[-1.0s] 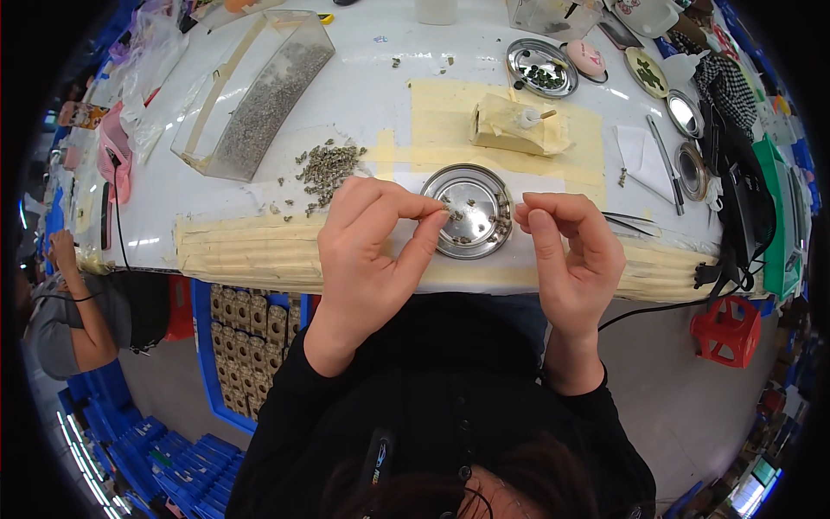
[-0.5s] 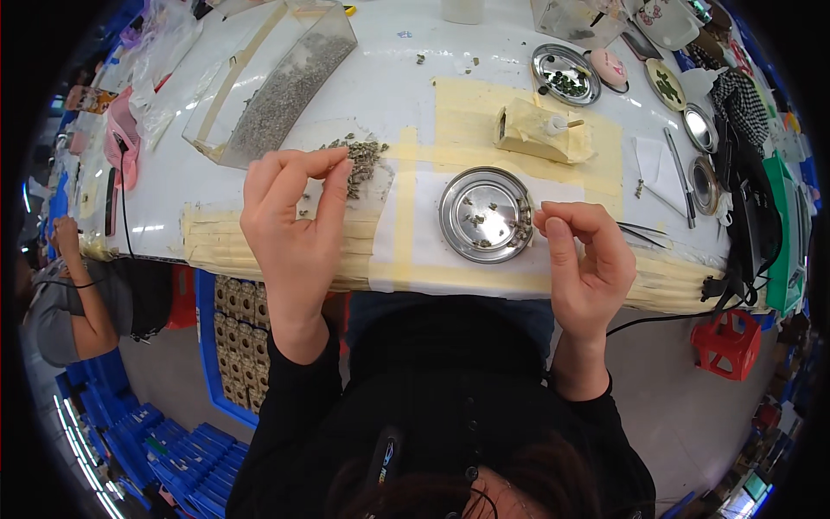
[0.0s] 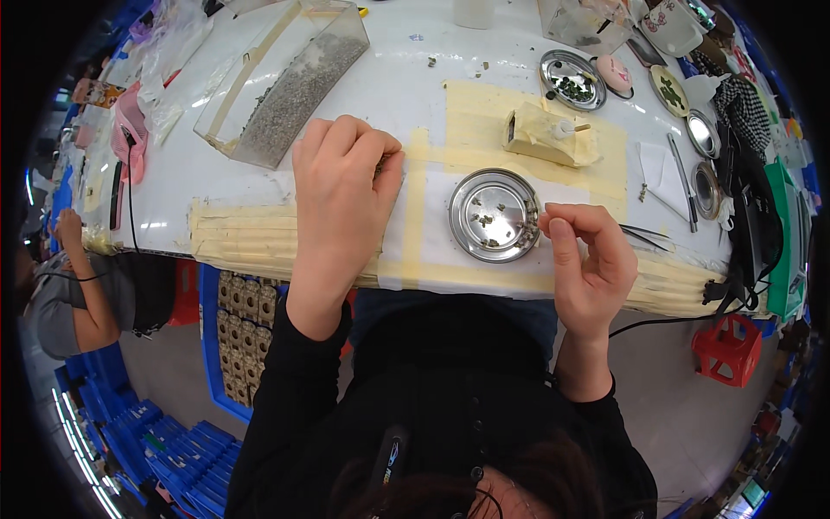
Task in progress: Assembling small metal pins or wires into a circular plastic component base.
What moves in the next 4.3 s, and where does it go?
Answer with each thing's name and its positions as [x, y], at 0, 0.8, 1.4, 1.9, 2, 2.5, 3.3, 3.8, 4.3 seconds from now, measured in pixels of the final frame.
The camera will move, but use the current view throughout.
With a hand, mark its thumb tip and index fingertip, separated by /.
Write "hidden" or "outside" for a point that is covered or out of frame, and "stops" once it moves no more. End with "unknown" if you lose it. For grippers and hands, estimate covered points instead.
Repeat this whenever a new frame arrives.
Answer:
small metal component: hidden [487, 204] [495, 220] [497, 230] [498, 230] [489, 232] [504, 251] [513, 237] [504, 198]
left hand: [394, 158]/[392, 155] [467, 201]/[485, 194] [478, 233]/[477, 209] [480, 245]/[480, 222] [479, 245]/[479, 223] [477, 236]/[479, 217] [485, 255]/[494, 240] [496, 244]/[501, 226] [483, 204]/[489, 192]
right hand: [550, 220]/[551, 212] [499, 223]/[500, 204] [501, 225]/[508, 212] [500, 232]/[510, 221] [499, 236]/[509, 221] [494, 236]/[500, 216] [510, 246]/[509, 247] [517, 237]/[516, 232] [591, 137]/[600, 127]

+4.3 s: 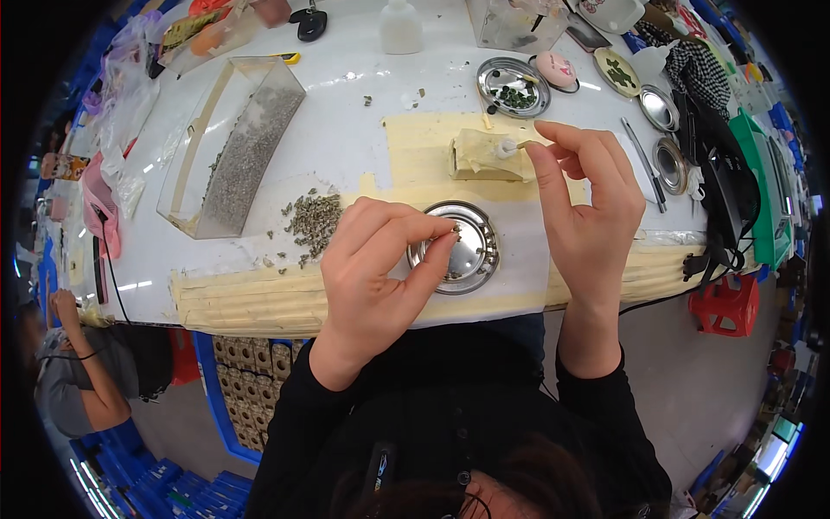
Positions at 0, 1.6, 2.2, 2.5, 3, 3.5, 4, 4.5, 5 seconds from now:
small metal component: [456, 230] [466, 240] [466, 240] [466, 240] [455, 237] [455, 234] [456, 231] [460, 239] [464, 252]
needle applicator with yellowish handle: [521, 145] hidden [502, 224] [503, 225] [525, 136] [521, 145] stops
left hand: [438, 239]/[441, 229] [443, 247]/[446, 235] [445, 246]/[446, 233] [443, 248]/[443, 235] [438, 243]/[438, 232] [444, 249]/[445, 235] [437, 242]/[441, 228] [445, 247]/[445, 235] [450, 257]/[452, 243]

